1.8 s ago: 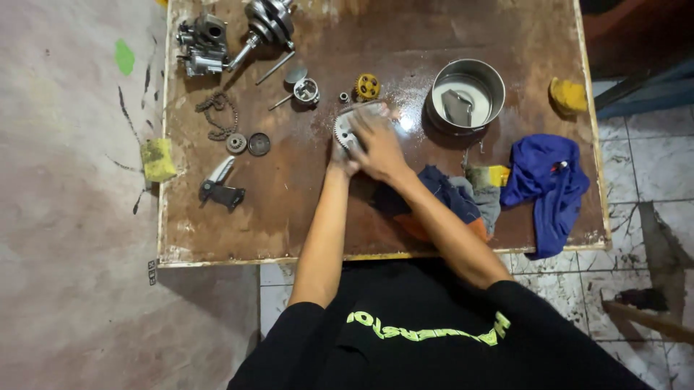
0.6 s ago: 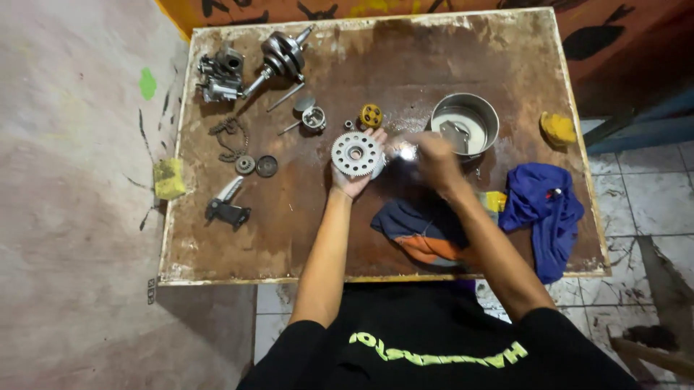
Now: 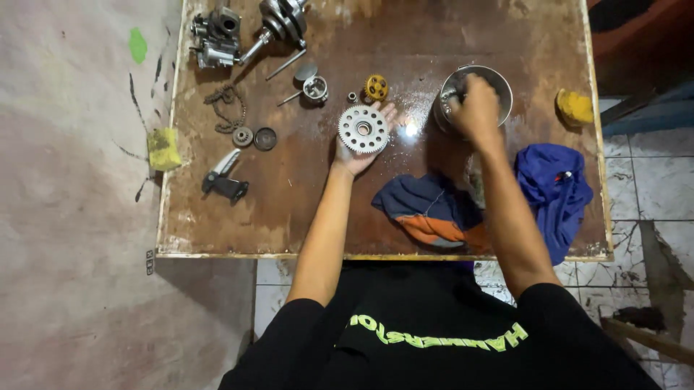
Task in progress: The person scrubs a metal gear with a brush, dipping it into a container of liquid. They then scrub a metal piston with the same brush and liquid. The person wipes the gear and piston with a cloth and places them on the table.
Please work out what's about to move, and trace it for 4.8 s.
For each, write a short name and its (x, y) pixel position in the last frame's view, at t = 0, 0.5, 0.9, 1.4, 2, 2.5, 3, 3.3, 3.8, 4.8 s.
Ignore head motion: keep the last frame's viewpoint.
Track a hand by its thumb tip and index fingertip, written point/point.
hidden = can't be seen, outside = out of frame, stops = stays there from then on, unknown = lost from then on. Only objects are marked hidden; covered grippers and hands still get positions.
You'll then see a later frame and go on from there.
perforated steel gear: (363, 129) (361, 126) (365, 122) (364, 122) (357, 123) (364, 121) (371, 112) (369, 118) (369, 118) (373, 122)
gray scrubbing pad: (457, 95) (372, 112) (341, 133) (360, 147) (360, 144) (379, 123) (411, 123) (485, 70) (491, 67) (392, 117)
left hand: (355, 114)/(380, 99) (351, 117)/(375, 108) (345, 114)/(379, 107) (353, 110)/(384, 98) (347, 109)/(370, 96) (353, 112)/(373, 98) (347, 104)/(372, 94) (345, 108)/(376, 95) (343, 103)/(382, 95) (350, 109)/(379, 101)
right hand: (453, 97)/(463, 89) (362, 143)/(362, 119) (351, 156)/(341, 130) (365, 174)/(357, 146) (363, 174)/(355, 144) (376, 146)/(371, 124) (417, 112)/(418, 113) (491, 77)/(494, 72) (484, 76)/(495, 70) (393, 122)/(389, 105)

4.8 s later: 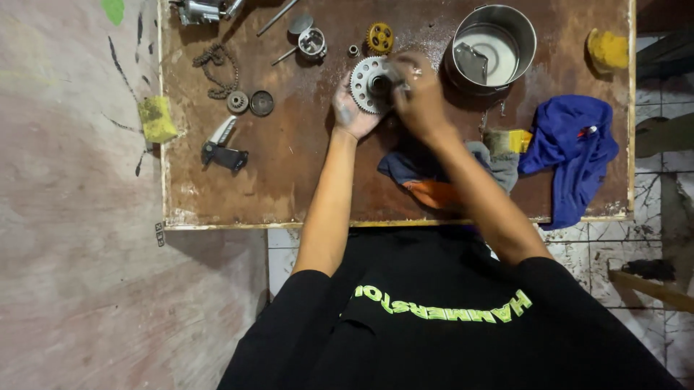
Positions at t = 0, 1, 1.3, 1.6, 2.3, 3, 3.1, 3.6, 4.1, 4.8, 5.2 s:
gray scrubbing pad: (395, 78) (372, 68) (374, 64) (375, 74) (357, 74) (385, 95) (389, 92) (377, 104) (391, 71) (402, 74) (396, 74)
left hand: (348, 70)/(381, 59) (355, 75)/(377, 65) (359, 76)/(382, 69) (354, 75)/(380, 69) (355, 76)/(383, 67) (351, 76)/(378, 57) (350, 73)/(371, 49) (351, 77)/(371, 47) (356, 81)/(378, 68) (358, 72)/(386, 60) (354, 69)/(379, 54)
right hand: (396, 84)/(392, 64) (362, 102)/(362, 70) (363, 101)/(364, 65) (369, 100)/(373, 66) (354, 111)/(351, 84) (370, 142)/(379, 101) (373, 130)/(382, 94) (372, 133)/(374, 105) (384, 122)/(393, 73) (365, 140)/(392, 81) (362, 127)/(391, 78)

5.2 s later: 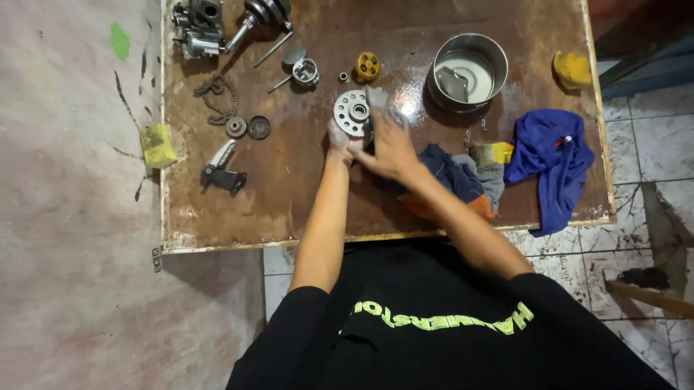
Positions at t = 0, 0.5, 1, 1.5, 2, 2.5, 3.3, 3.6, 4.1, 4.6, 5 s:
perforated steel gear: (355, 113) (352, 106) (356, 108) (362, 111) (366, 110) (355, 130) (306, 123) (299, 124) stops
smooth silver pulley disc: hidden hidden hidden hidden hidden (361, 118) (361, 118) (361, 118) (364, 113) (358, 94) (353, 102)
gray scrubbing pad: (377, 102) (342, 129) (335, 120) (378, 103) (413, 113) (417, 120) (407, 128) (411, 127) (460, 85) (446, 56) (451, 61)
left hand: (341, 101)/(362, 87) (342, 97)/(360, 77) (337, 96)/(356, 75) (351, 107)/(370, 87) (351, 100)/(378, 87) (344, 116)/(347, 116) (312, 118)/(284, 112) (371, 120)/(331, 95) (374, 111)/(351, 104) (323, 97)/(344, 83) (328, 98)/(350, 82)
right hand: (350, 151)/(374, 106) (341, 147)/(348, 113) (333, 156)/(343, 119) (371, 126)/(381, 94) (401, 110)/(410, 110) (403, 116)/(406, 121) (404, 132)/(406, 121) (407, 129)/(414, 124) (459, 86)/(481, 71) (451, 65)/(460, 56) (461, 51)/(462, 45)

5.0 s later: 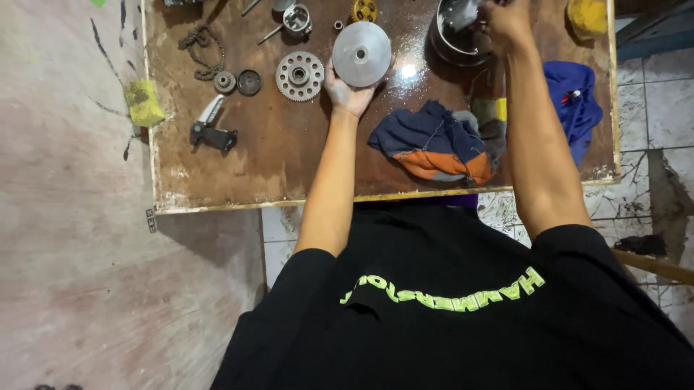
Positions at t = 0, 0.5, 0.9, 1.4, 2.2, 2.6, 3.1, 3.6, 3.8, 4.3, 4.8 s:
smooth silver pulley disc: (361, 54) (359, 62) (359, 57) (358, 56) (366, 68) (365, 67) (368, 64) (377, 75) (375, 72) (361, 64) (364, 57)
gray scrubbing pad: (468, 13) (461, 10) (344, 77) (365, 31) (371, 40) (372, 37) (380, 58) (372, 62) (359, 66) (362, 77) (364, 71)
left hand: (332, 54)/(357, 35) (324, 49)/(361, 32) (335, 44)/(358, 17) (356, 55)/(373, 32) (362, 54)/(387, 36) (363, 52)/(388, 43) (356, 51)/(381, 35) (365, 61)/(388, 56) (359, 58)/(385, 54) (346, 50)/(382, 34) (337, 40)/(384, 24)
right hand: (480, 1)/outside (450, 8)/outside (355, 85)/(347, 61) (358, 67)/(357, 32) (362, 61)/(364, 28) (356, 55)/(359, 28) (367, 87)/(373, 54) (363, 95)/(368, 55) (364, 95)/(365, 59) (364, 108)/(362, 77) (365, 101)/(361, 73)

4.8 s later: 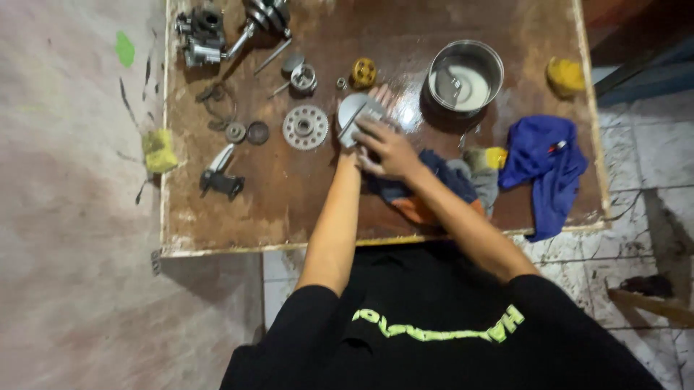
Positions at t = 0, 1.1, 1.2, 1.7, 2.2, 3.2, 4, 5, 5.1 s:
gray scrubbing pad: (360, 124) (367, 116) (377, 106) (370, 120) (362, 132) (376, 110) (384, 94) (365, 119) (364, 121)
left hand: (336, 97)/(377, 83) (320, 102)/(349, 77) (324, 102)/(352, 78) (327, 99)/(352, 83) (327, 101)/(357, 82) (344, 99)/(373, 83) (355, 99)/(383, 97) (326, 102)/(360, 81) (326, 101)/(360, 82)
right hand: (362, 150)/(357, 126) (364, 141)/(365, 120) (369, 133)/(371, 116) (365, 143)/(368, 127) (365, 148)/(364, 137) (363, 138)/(364, 108) (365, 133)/(372, 100) (355, 158)/(362, 123) (355, 163)/(363, 124)

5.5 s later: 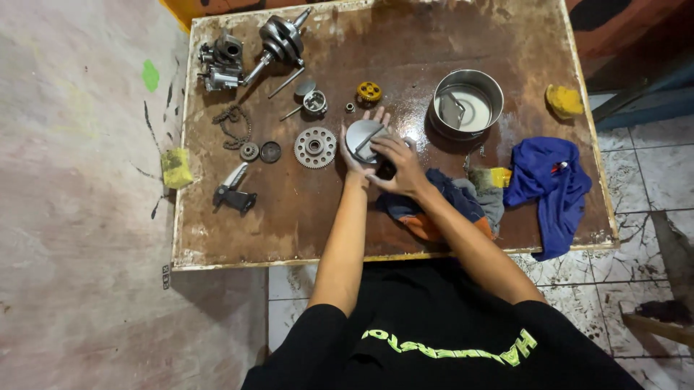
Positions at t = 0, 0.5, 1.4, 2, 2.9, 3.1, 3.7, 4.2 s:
gray scrubbing pad: (372, 144) (377, 141) (370, 148) (372, 144) (366, 138) (365, 138) (367, 141) (387, 129)
left hand: (341, 123)/(371, 106) (338, 119)/(375, 102) (349, 126)/(378, 114) (343, 126)/(383, 116) (346, 129)/(379, 120) (348, 132)/(380, 123) (357, 129)/(380, 123) (349, 129)/(379, 123)
right hand: (369, 175)/(374, 143) (375, 162)/(378, 139) (371, 168)/(370, 143) (374, 167)/(370, 142) (371, 169)/(370, 136) (370, 167)/(372, 133) (373, 169)/(374, 136) (379, 152)/(386, 126)

